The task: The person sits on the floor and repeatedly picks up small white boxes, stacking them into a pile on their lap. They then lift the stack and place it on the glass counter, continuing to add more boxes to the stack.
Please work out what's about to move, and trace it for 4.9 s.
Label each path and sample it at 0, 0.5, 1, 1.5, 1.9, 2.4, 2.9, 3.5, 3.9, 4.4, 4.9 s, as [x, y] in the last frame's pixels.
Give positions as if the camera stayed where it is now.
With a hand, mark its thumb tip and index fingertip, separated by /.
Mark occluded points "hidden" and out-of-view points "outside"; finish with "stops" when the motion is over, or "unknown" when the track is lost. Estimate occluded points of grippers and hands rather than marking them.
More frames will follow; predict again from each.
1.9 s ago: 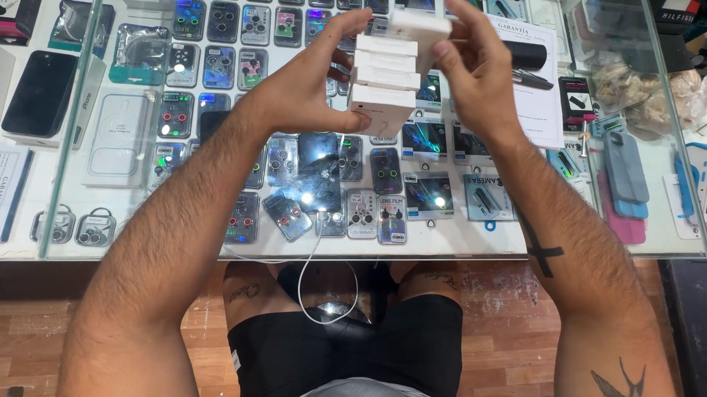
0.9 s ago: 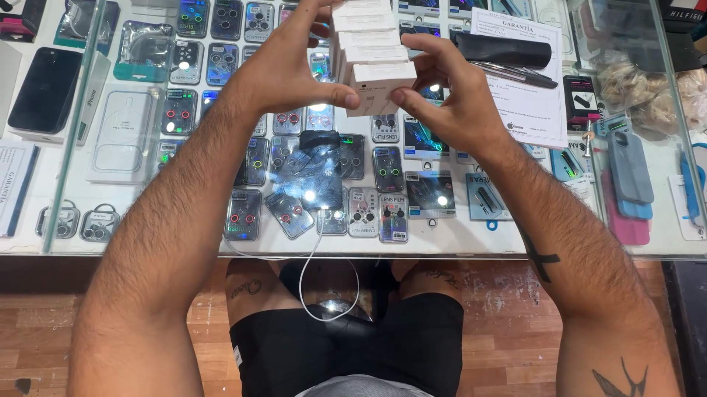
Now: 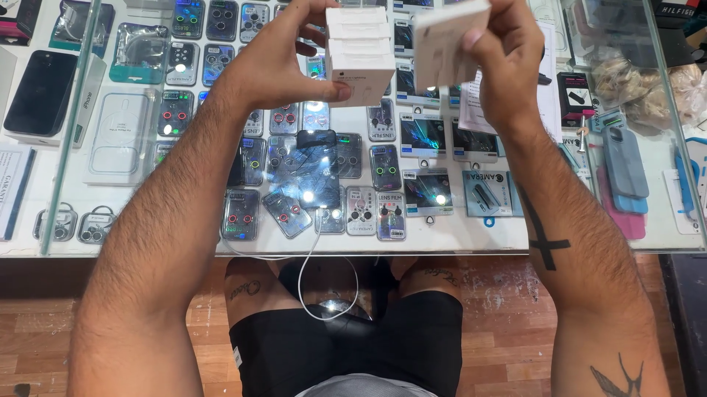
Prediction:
small white adapter box: [357, 18] [388, 42] [375, 41] [362, 29] [360, 27] [379, 61] [381, 66] [369, 52] [350, 78] [380, 107] [378, 108]
small white adapter box: [449, 44] [403, 27] [374, 24] [361, 13] [358, 12] [378, 42] [379, 46] [365, 33] [360, 34] [384, 64] [377, 66]
small white adapter box: [361, 79] [384, 104] [378, 102] [374, 91] [378, 91] [438, 27] [377, 20] [365, 17] [357, 15] [384, 45] [375, 46]
small white adapter box: [359, 36] [387, 62] [377, 60] [365, 47] [356, 56] [372, 100] [378, 106] [377, 96] [392, 90] [423, 26] [374, 31]
left hand: [341, 95]/[340, 14] [366, 121]/[363, 4] [359, 112]/[358, 12] [356, 112]/[349, 9] [351, 105]/[343, 9] [359, 115]/[363, 31] [366, 117]/[365, 27] [356, 118]/[348, 18] [352, 98]/[342, 18] [366, 119]/[368, 36] [363, 115]/[360, 24]
right hand: [472, 36]/[474, 20] [417, 53]/[427, 30] [417, 57]/[405, 28] [389, 95]/[403, 50] [398, 91]/[407, 66] [462, 24]/[475, 9] [418, 56]/[411, 25] [384, 101]/[401, 54] [404, 88]/[411, 54] [438, 35]/[443, 18] [418, 59]/[412, 18]

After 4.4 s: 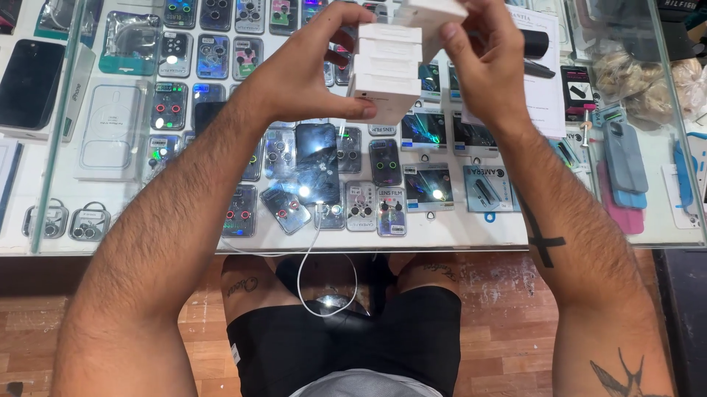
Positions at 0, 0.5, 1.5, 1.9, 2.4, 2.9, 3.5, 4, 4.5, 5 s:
small white adapter box: [384, 99] [383, 101] [414, 84] [447, 17] [402, 18] [376, 7] [367, 4] [368, 5] [366, 12] [390, 36]
small white adapter box: [389, 54] [382, 57] [359, 73] [373, 89] [387, 98] [383, 94] [377, 88] [382, 89] [454, 41] [419, 17]
small white adapter box: [389, 34] [379, 36] [370, 26] [382, 45] [390, 51] [380, 46] [371, 39] [371, 40] [366, 76] [388, 99]
small white adapter box: [429, 15] [379, 20] [367, 8] [380, 25] [391, 33] [375, 25] [368, 20] [368, 21] [367, 30] [389, 56]
left hand: [370, 112]/[373, 25] [367, 108]/[364, 13] [354, 93]/[350, 8] [361, 103]/[361, 12] [381, 112]/[372, 12] [373, 105]/outside [360, 113]/[352, 2] [357, 99]/[353, 5] [350, 89]/[349, 15] [367, 110]/[368, 12]
right hand: [445, 25]/[450, 7] [425, 49]/[419, 6] [425, 77]/[427, 48] [469, 13]/outside [423, 41]/[423, 3] [437, 49]/[420, 6] [387, 101]/[415, 55] [395, 98]/[417, 60] [472, 27]/[491, 10] [430, 34]/[442, 7]

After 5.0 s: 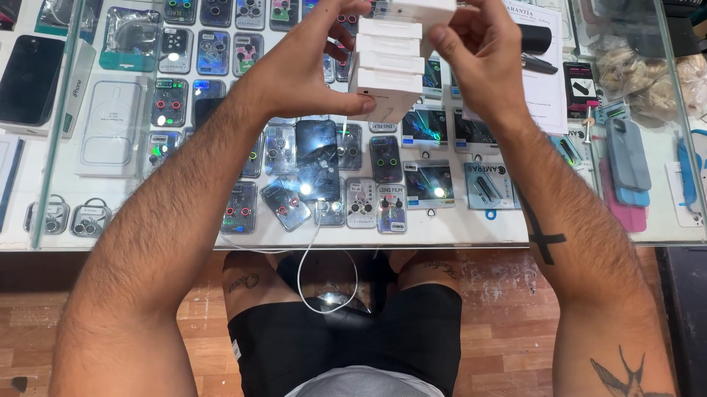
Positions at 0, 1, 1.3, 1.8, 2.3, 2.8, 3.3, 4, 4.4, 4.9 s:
small white adapter box: [390, 31] [369, 17] [369, 19] [368, 25] [392, 50] [391, 51] [374, 30] stops
small white adapter box: [420, 11] [368, 4] [367, 5] [367, 9] [392, 29] [388, 31] [369, 13] stops
small white adapter box: [388, 95] [375, 84] [379, 86] [455, 43] [410, 13] [389, 7] hidden hidden hidden hidden
small white adapter box: [389, 51] [370, 36] [370, 39] [366, 72] [387, 93] [388, 95] [379, 79] stops
left hand: [366, 105]/[368, 6] [357, 105]/[352, 4] [352, 93]/[347, 8] [345, 85]/[352, 12] [367, 108]/[372, 11] [369, 103]/[373, 13] [359, 98]/[350, 3] [355, 97]/[349, 3] [354, 98]/[348, 2] [349, 84]/[343, 7]
right hand: [431, 29]/[443, 1] [384, 95]/[413, 50] [392, 90]/[415, 59] [477, 18]/[500, 6] [426, 33]/outside [417, 43]/[410, 8] [387, 87]/[407, 43] [387, 85]/[404, 43] [385, 85]/[404, 46] [387, 87]/[408, 54]

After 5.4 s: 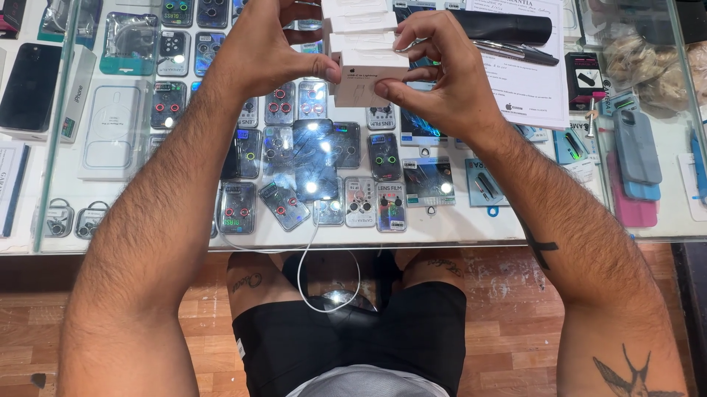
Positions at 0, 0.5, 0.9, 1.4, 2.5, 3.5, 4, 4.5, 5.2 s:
small white adapter box: [362, 23] [361, 25] [359, 25] [356, 61] [380, 91] [377, 76] [430, 19] [387, 14] hidden
small white adapter box: [356, 7] [357, 8] [356, 7] [353, 19] [382, 47] [354, 43] [359, 64] [384, 89] [373, 83]
small white adapter box: hidden hidden hidden [350, 4] [382, 27] [358, 23] [356, 21] [383, 45] [373, 43]
small white adapter box: [371, 78] [371, 80] [372, 79] [425, 41] [383, 8] [356, 8] [355, 5] [383, 26] [371, 26]
left hand: [344, 79]/outside [345, 77]/[315, 31] [343, 76]/[318, 32] [337, 69]/[327, 1] [360, 99]/[363, 2] [341, 72]/[333, 1] [340, 74]/outside [367, 101]/[362, 8] [359, 88]/[347, 2]
right hand: [379, 85]/[400, 47] [379, 84]/[403, 48] [379, 88]/[404, 48] [440, 38]/[454, 7] [413, 41]/outside [393, 76]/[410, 45] [463, 6]/outside [417, 33]/[415, 10] [417, 50]/outside

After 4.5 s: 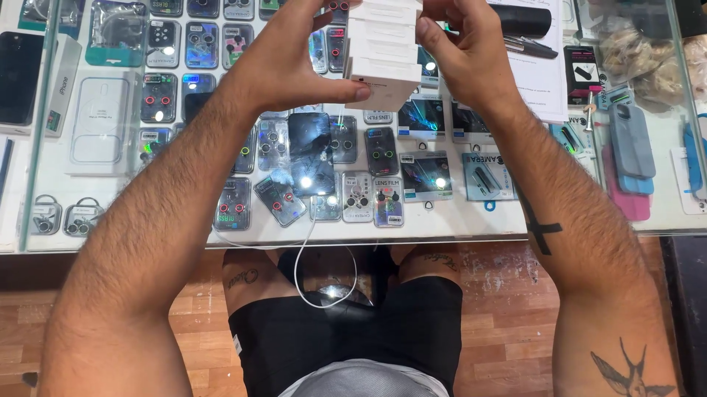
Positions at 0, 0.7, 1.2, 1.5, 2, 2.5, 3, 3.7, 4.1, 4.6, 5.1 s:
small white adapter box: [387, 3] hidden hidden hidden hidden hidden hidden hidden hidden [365, 39] [366, 27]
small white adapter box: [383, 82] [372, 75] [369, 75] [367, 70] [371, 69] [444, 23] [399, 18] [361, 12] [361, 15] [361, 18] [370, 13]
small white adapter box: [382, 36] [372, 34] [369, 32] [363, 21] [356, 31] [346, 46] [341, 43] [335, 47] [324, 37] [340, 67] [361, 73]
small white adapter box: [383, 17] [371, 16] [367, 14] [361, 6] [361, 12] [404, 62] [401, 76] [401, 76] [402, 72] [417, 30] hidden
left hand: [365, 94]/outside [357, 81]/outside [354, 76]/outside [352, 72]/outside [343, 68]/outside [335, 48]/outside [353, 76]/outside [355, 66]/[332, 10] [346, 57]/[331, 18] [357, 98]/[346, 15] [376, 105]/[360, 7]
right hand: [417, 24]/[415, 0] [418, 41]/outside [422, 48]/outside [376, 82]/[405, 32] [383, 75]/[407, 38] [459, 8]/outside [412, 42]/[427, 14] [470, 52]/[407, 3] [404, 72]/[407, 27] [428, 17]/[439, 10] [412, 33]/[391, 22]

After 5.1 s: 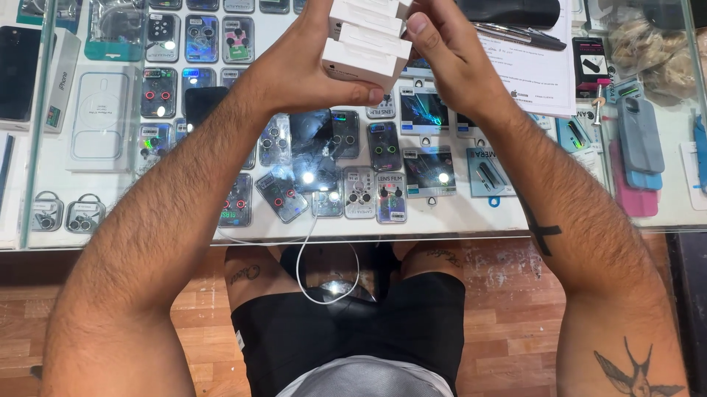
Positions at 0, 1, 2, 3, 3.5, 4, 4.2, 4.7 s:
small white adapter box: [368, 18] [371, 15] [375, 28] [377, 29] [378, 29] [376, 29] [374, 25] [372, 12]
small white adapter box: [362, 66] [374, 57] [373, 68] [376, 70] [379, 69] [375, 75] [376, 61] [374, 63]
left hand: [378, 98]/outside [390, 83]/outside [380, 105]/outside [381, 109]/outside [367, 105]/outside [357, 77]/outside [366, 86]/outside [355, 88]/outside
right hand: [415, 23]/[394, 12] [364, 86]/outside [354, 94]/[379, 10] [355, 96]/[382, 14] [372, 98]/[375, 2] [368, 97]/[388, 6] [371, 88]/outside [370, 75]/[411, 25]

